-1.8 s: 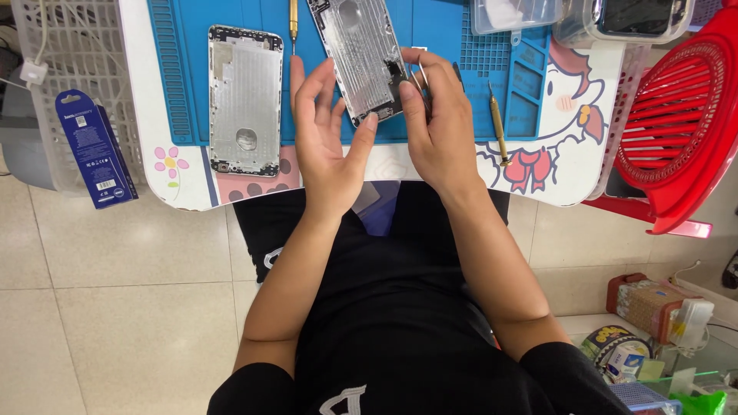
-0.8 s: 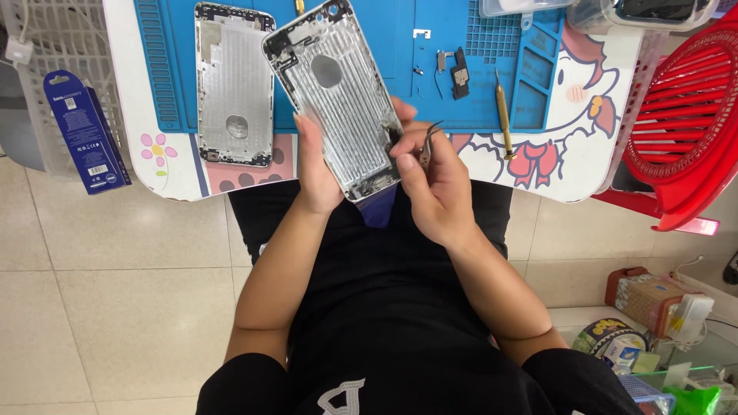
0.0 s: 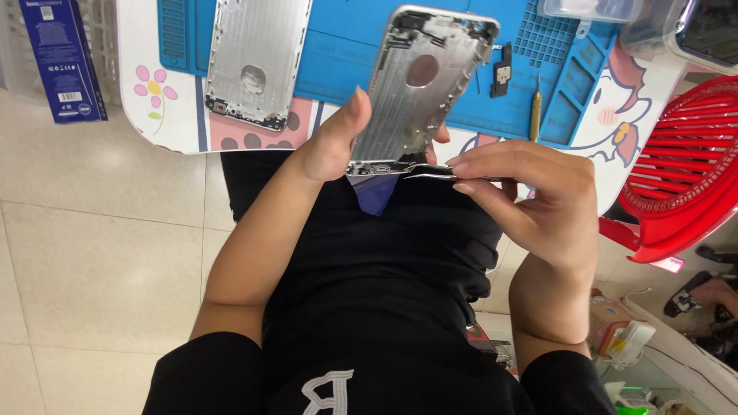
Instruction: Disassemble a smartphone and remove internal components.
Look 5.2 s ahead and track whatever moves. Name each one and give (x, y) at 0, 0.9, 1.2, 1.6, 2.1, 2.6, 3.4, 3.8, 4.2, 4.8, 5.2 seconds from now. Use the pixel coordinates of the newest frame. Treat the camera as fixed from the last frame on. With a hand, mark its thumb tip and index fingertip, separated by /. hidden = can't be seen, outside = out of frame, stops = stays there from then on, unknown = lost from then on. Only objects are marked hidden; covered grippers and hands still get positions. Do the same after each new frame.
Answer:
worn ribbed silver phone housing: (415, 97) (429, 106) (429, 100) (422, 89) (397, 80) outside (215, 8) (207, 19) stops
curved metal tweezers: (459, 174) (382, 163) (389, 152) (422, 135) (521, 146) (476, 145) (456, 151) (458, 112) (415, 49) (615, 124) (596, 115)
black charging port flex cable: (394, 166) (373, 168) (372, 166) (384, 159) (476, 151) (438, 159) (420, 159) (413, 118) (377, 79) (406, 70) (406, 59)
left hand: (355, 89)/(440, 99) (366, 112)/(407, 127) (364, 102)/(427, 108) (360, 80)/(423, 73) (386, 81)/(429, 76) (167, 4)/outside outside (238, 54)/(229, 33) (367, 126)/(371, 110) (373, 74)/(379, 37) (375, 70)/(360, 56)
right hand: (465, 183)/(469, 166) (390, 169)/(383, 157) (394, 159)/(382, 147) (418, 142)/(413, 119) (521, 150)/(533, 128) (482, 152)/(489, 129) (458, 156)/(462, 133) (450, 114)/(458, 89) (407, 49)/(410, 27) (612, 138)/(613, 116) (592, 130)/(604, 109)

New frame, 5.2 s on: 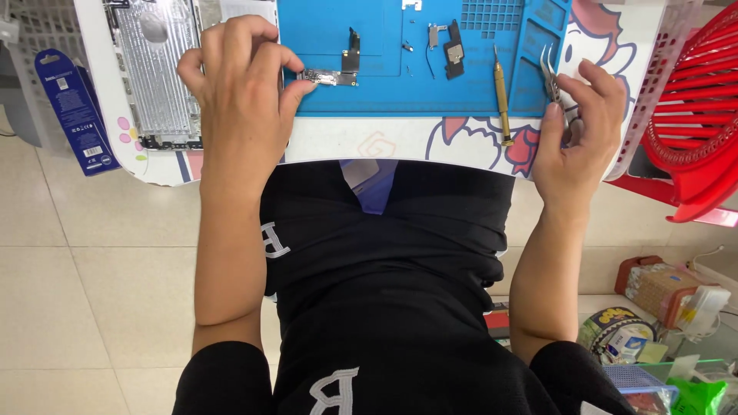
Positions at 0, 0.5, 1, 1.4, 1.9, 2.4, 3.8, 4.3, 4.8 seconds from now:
smooth silver phone housing: (240, 12) (240, 12) (240, 12) (240, 12) (240, 12) (240, 12) (273, 82) (265, 176) (333, 235)
black charging port flex cable: (337, 74) (324, 47) (417, 245) (371, 205) (322, 178) (333, 176) (359, 177) (371, 202) (377, 251)
left hand: (314, 88)/(293, 79) (297, 69)/(278, 66) (372, 236)/(377, 228) (306, 172)/(289, 152) (288, 153)/(277, 131) (296, 129)/(252, 93) (297, 112)/(233, 58) (205, 192)/(284, 143) (291, 206)/(352, 173)
right hand: (555, 109)/(560, 86) (567, 115)/(583, 94) (425, 193)/(377, 210) (377, 190)/(369, 182) (338, 160)/(328, 163) (356, 149)/(343, 156) (373, 143)/(362, 158) (376, 175)/(373, 182) (375, 231)/(376, 229)

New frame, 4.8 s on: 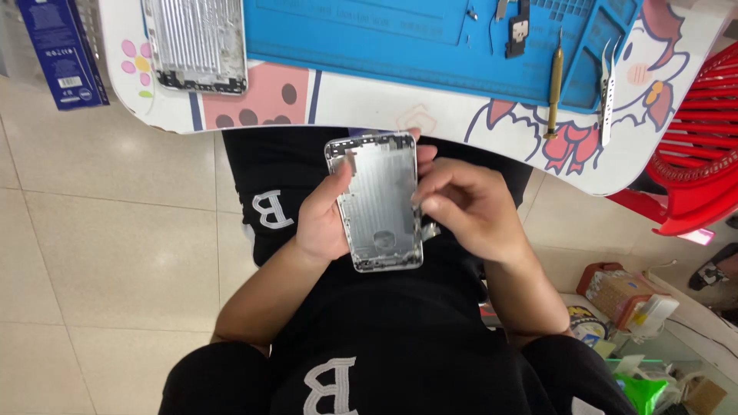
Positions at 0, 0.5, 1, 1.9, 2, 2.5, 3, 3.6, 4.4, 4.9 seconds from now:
smooth silver phone housing: (377, 204) (384, 170) (393, 156) (341, 150) (340, 164) (365, 183) (411, 169) (391, 113) (407, 131) (400, 134)
black charging port flex cable: (429, 226) (397, 250) (376, 227) (421, 229) (412, 220) (399, 204) (457, 179) (502, 130) hidden hidden
left hand: (349, 163)/(411, 138) (339, 187)/(425, 100) (332, 158)/(426, 90) (246, 205)/(294, 76) (257, 231)/(285, 105) (284, 247)/(320, 177) (359, 170)/(419, 153) (336, 149)/(388, 94) (339, 183)/(408, 126) (342, 204)/(406, 118)
right hand: (426, 205)/(425, 204) (403, 260)/(405, 243) (388, 243)/(374, 234) (445, 212)/(436, 215) (436, 209)/(427, 210) (423, 185)/(410, 183) (455, 164)/(447, 160) (537, 121)/(526, 123) (397, 226)/(386, 211) (391, 230)/(377, 213)

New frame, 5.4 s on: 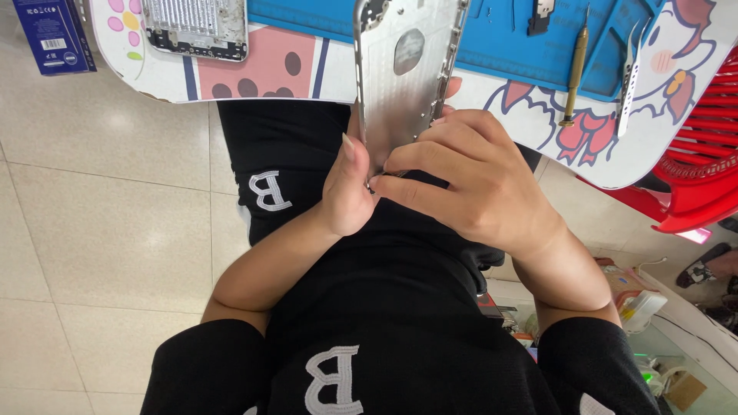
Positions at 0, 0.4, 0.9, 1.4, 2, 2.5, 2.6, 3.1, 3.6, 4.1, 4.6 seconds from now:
smooth silver phone housing: (405, 85) (387, 71) (389, 75) (395, 70) (410, 74) (419, 75) (419, 75) (424, 81) (420, 79) (398, 73) (410, 69)
black charging port flex cable: hidden (409, 160) (429, 143) (424, 169) (432, 168) (444, 166) (444, 166) (451, 148) (443, 150) (438, 155) (440, 159)
left hand: (347, 142)/(410, 77) (326, 104)/(415, 79) (324, 108)/(423, 77) (325, 118)/(424, 77) (343, 118)/(439, 78) (351, 118)/(446, 86) (351, 118)/(447, 88) (364, 127)/(453, 96) (359, 116)/(437, 80) (333, 106)/(420, 72) (383, 141)/(398, 88)
right hand: (406, 193)/(383, 184) (391, 185)/(378, 168) (390, 197)/(387, 176) (387, 195)/(391, 179) (401, 196)/(402, 178) (414, 188)/(405, 180) (411, 190)/(408, 183) (411, 194)/(416, 183) (407, 200)/(409, 183) (395, 189)/(397, 169) (408, 175)/(407, 156)

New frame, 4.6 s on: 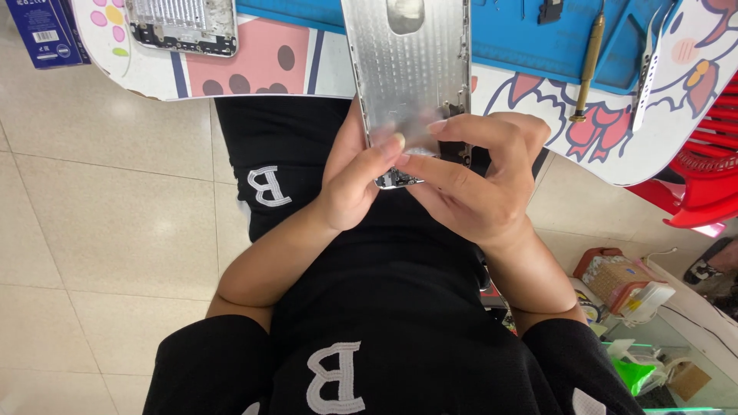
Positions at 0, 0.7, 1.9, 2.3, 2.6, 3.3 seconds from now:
smooth silver phone housing: (412, 65) outside outside stops
black charging port flex cable: (444, 158) (416, 96) (422, 4) stops
gold precision screwdriver: (590, 61) (590, 61) (618, 67) (629, 64) (672, 43) outside
left hand: (384, 140)/(400, 83) (380, 86)/(361, 14) (423, 37)/(434, 8) (499, 89)/(521, 80) (493, 93)/(509, 84) (487, 91)/(516, 74)
right hand: (409, 175)/(408, 156) (409, 121)/(411, 104) (599, 105)/(638, 70) (647, 90)/(657, 71) (723, 50)/(716, 50) outside

